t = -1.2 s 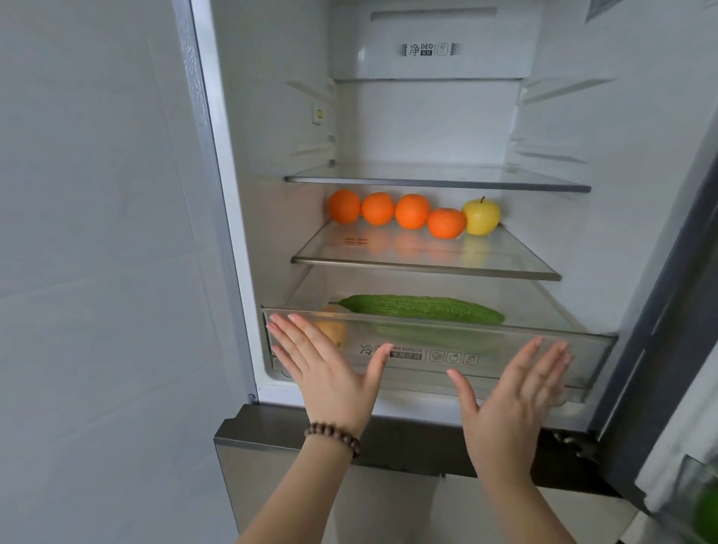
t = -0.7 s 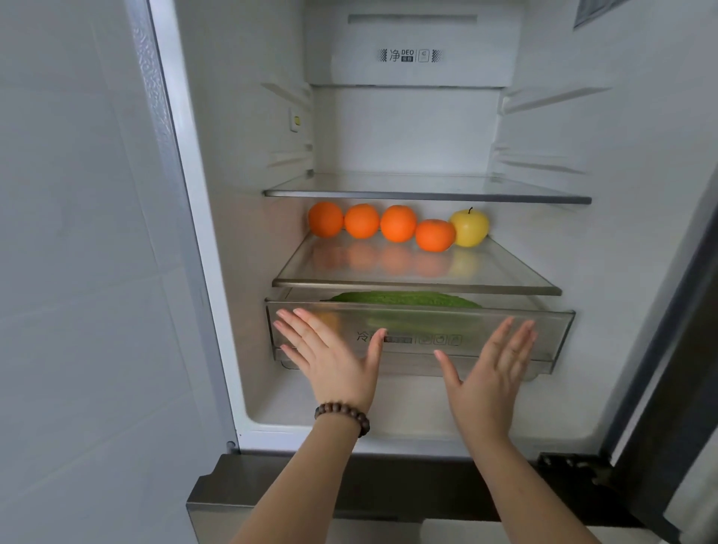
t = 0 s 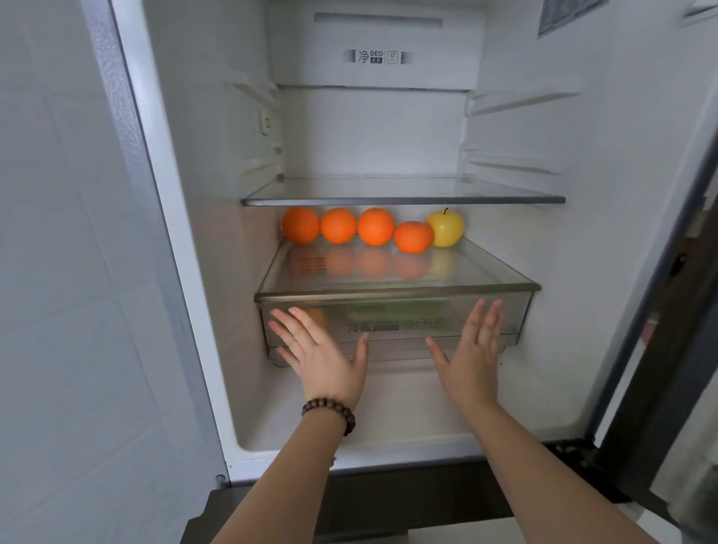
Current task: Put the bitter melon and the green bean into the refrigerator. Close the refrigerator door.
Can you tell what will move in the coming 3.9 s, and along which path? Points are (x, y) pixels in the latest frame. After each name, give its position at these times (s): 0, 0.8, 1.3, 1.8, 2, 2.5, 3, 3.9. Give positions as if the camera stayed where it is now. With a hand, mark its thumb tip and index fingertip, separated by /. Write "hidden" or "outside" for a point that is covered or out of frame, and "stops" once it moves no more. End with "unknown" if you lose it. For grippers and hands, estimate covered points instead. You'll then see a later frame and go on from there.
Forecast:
clear plastic crisper drawer: (395, 325) (379, 324) (379, 324) (379, 324) (379, 324) (379, 324) (379, 324) hidden
upper refrigerator door: (693, 437) (693, 437) outside hidden hidden hidden (530, 440) (449, 225)
left hand: (366, 330)/(292, 308) (537, 535)/(473, 445) outside unknown
right hand: (428, 336)/(482, 300) outside unknown

